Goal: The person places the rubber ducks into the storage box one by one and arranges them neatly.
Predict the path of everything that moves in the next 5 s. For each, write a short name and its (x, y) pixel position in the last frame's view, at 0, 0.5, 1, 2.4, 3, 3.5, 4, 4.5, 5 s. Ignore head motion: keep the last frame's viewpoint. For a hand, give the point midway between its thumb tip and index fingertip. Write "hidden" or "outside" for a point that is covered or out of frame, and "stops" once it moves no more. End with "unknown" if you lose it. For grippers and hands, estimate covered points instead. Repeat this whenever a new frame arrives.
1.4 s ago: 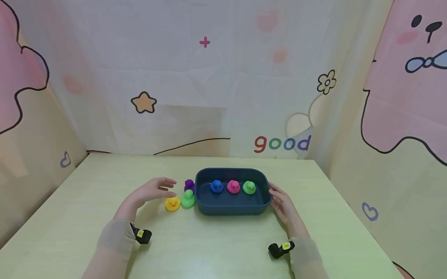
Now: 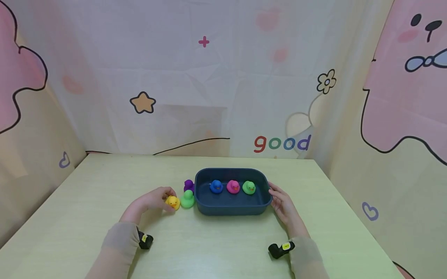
yellow rubber duck: (172, 203) (170, 199) (166, 191) (169, 187) (179, 175) (203, 170) (233, 180) (250, 189) (255, 199)
left hand: (182, 201) (179, 196) (175, 188) (177, 183) (186, 171) (207, 167) (237, 176) (253, 185) (256, 194)

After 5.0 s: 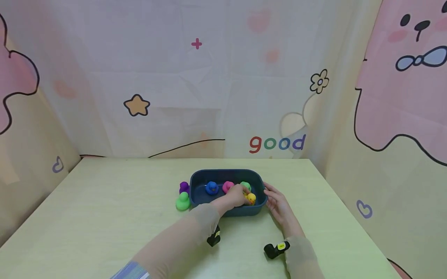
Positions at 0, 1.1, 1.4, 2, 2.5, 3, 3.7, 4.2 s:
green rubber duck: (183, 201) (183, 201) (183, 201) (183, 201) (183, 201) (184, 202) (171, 195) (169, 196)
left hand: (252, 194) (235, 187) (217, 175) (191, 181) (191, 190) (192, 193) (178, 188) (175, 191)

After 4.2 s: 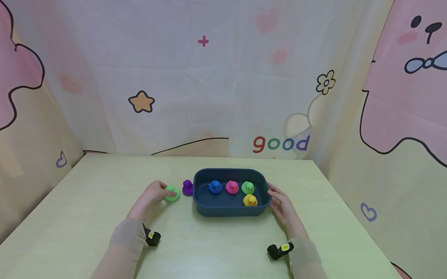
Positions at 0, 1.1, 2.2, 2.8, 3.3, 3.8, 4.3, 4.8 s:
green rubber duck: (172, 194) (172, 195) (169, 188) (163, 185) (165, 182) (181, 171) (209, 171) (228, 181)
left hand: (178, 189) (177, 187) (177, 184) (171, 183) (175, 179) (188, 169) (215, 168) (233, 177)

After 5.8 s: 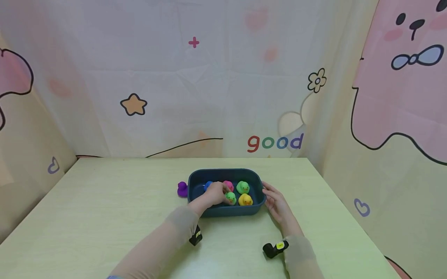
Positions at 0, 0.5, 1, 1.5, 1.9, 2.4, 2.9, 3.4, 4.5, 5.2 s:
purple rubber duck: (182, 189) (182, 189) (182, 189) (182, 189) (182, 189) (182, 189) (178, 187) (173, 186) stops
left hand: (234, 195) (231, 196) (220, 179) (192, 170) (191, 177) (190, 183) (185, 182) (179, 182) stops

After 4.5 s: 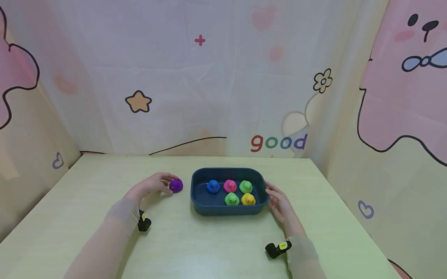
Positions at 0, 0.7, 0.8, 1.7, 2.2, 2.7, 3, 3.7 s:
purple rubber duck: (176, 185) (176, 184) (175, 181) (170, 180) (176, 176) (193, 169) (203, 174) (215, 186)
left hand: (182, 183) (183, 180) (182, 178) (178, 176) (183, 173) (199, 167) (208, 171) (220, 183)

